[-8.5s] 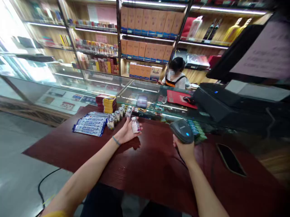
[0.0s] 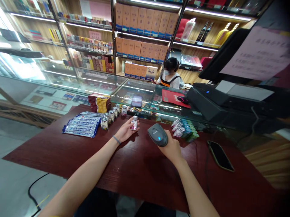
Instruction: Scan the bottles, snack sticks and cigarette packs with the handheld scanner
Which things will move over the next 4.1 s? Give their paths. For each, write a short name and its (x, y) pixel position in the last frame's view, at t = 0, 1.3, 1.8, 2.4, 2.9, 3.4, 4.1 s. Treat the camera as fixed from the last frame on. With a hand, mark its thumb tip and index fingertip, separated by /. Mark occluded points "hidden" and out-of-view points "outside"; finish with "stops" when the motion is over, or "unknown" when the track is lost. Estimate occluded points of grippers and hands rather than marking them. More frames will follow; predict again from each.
handheld barcode scanner: (158, 135) hidden (213, 129) (212, 129) (209, 129) (185, 129) (159, 129)
small bottle with pink label: (135, 124) (179, 137) (182, 137) stops
left hand: (134, 123)/(136, 117) (177, 143)/(179, 134) (179, 142)/(184, 134) (181, 143)/(180, 130) (166, 132)/(165, 124) (128, 116)/(124, 112) (130, 114)/(125, 104)

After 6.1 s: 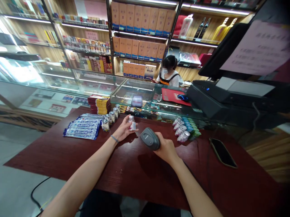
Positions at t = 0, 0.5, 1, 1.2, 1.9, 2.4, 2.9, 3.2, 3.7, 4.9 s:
handheld barcode scanner: (150, 139) (166, 129) (206, 142) (219, 151) (225, 159) (210, 151) (168, 138) (151, 132) (149, 136) hidden
small bottle with pink label: (132, 124) (140, 124) (171, 133) (183, 140) (186, 143) stops
small bottle with yellow label: (106, 125) (106, 125) (106, 125) (106, 125) (106, 125) (106, 125) (106, 125) (106, 125) (106, 123) (122, 128)
left hand: (132, 122)/(131, 116) (141, 123)/(138, 116) (174, 137)/(169, 126) (184, 144)/(181, 134) (186, 148)/(185, 136) (172, 137)/(167, 125) (112, 119)/(106, 114) (101, 120)/(96, 114) (109, 127)/(105, 120) (120, 126)/(121, 120)
right hand: (154, 145)/(153, 136) (165, 137)/(168, 129) (200, 149)/(205, 142) (213, 158)/(218, 150) (219, 165)/(225, 160) (204, 157)/(210, 150) (168, 145)/(170, 137) (152, 140)/(154, 134) (149, 142)/(150, 137) unknown

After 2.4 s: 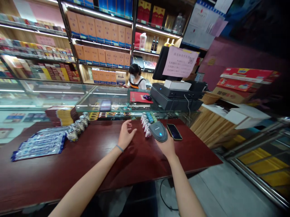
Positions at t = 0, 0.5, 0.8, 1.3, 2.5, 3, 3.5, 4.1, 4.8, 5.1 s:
handheld barcode scanner: (159, 131) (130, 130) (117, 129) (117, 134) hidden (113, 139) (120, 132) (139, 126) (161, 120) (161, 120)
small bottle with yellow label: (72, 135) (72, 135) (72, 135) (72, 133) (90, 133) (87, 134) (95, 131) (126, 118) (138, 117) (138, 117)
left hand: (135, 129)/(131, 121) (77, 126)/(69, 122) (65, 130)/(58, 125) (77, 136)/(70, 130) (87, 131)/(89, 126) (86, 132)/(87, 129) (95, 131)/(95, 126) (129, 119)/(125, 115) (139, 119)/(138, 115) (138, 119)/(137, 116)
right hand: (156, 136)/(159, 131) (130, 136)/(131, 129) (118, 136)/(120, 131) (117, 139)/(118, 134) unknown

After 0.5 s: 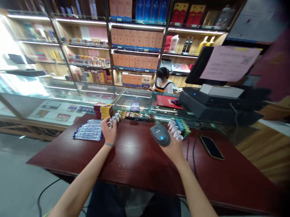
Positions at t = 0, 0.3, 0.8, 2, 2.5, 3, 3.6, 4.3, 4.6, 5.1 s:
handheld barcode scanner: (160, 134) (147, 131) (146, 135) hidden (142, 140) (149, 133) (170, 132) (199, 130) (200, 130) (197, 129)
small bottle with yellow label: (108, 128) (108, 128) (109, 127) (123, 129) (121, 130) (127, 128) (155, 121) (165, 122) stops
left hand: (115, 121)/(110, 117) (106, 123)/(102, 119) (112, 130)/(108, 124) (122, 127)/(122, 123) (121, 128)/(121, 126) (128, 128)/(128, 124) (157, 123)/(154, 118) (166, 124)/(165, 120) (165, 124)/(165, 120) (165, 124)/(162, 118)
right hand: (161, 140)/(162, 133) (148, 137)/(149, 132) (146, 140)/(147, 136) unknown

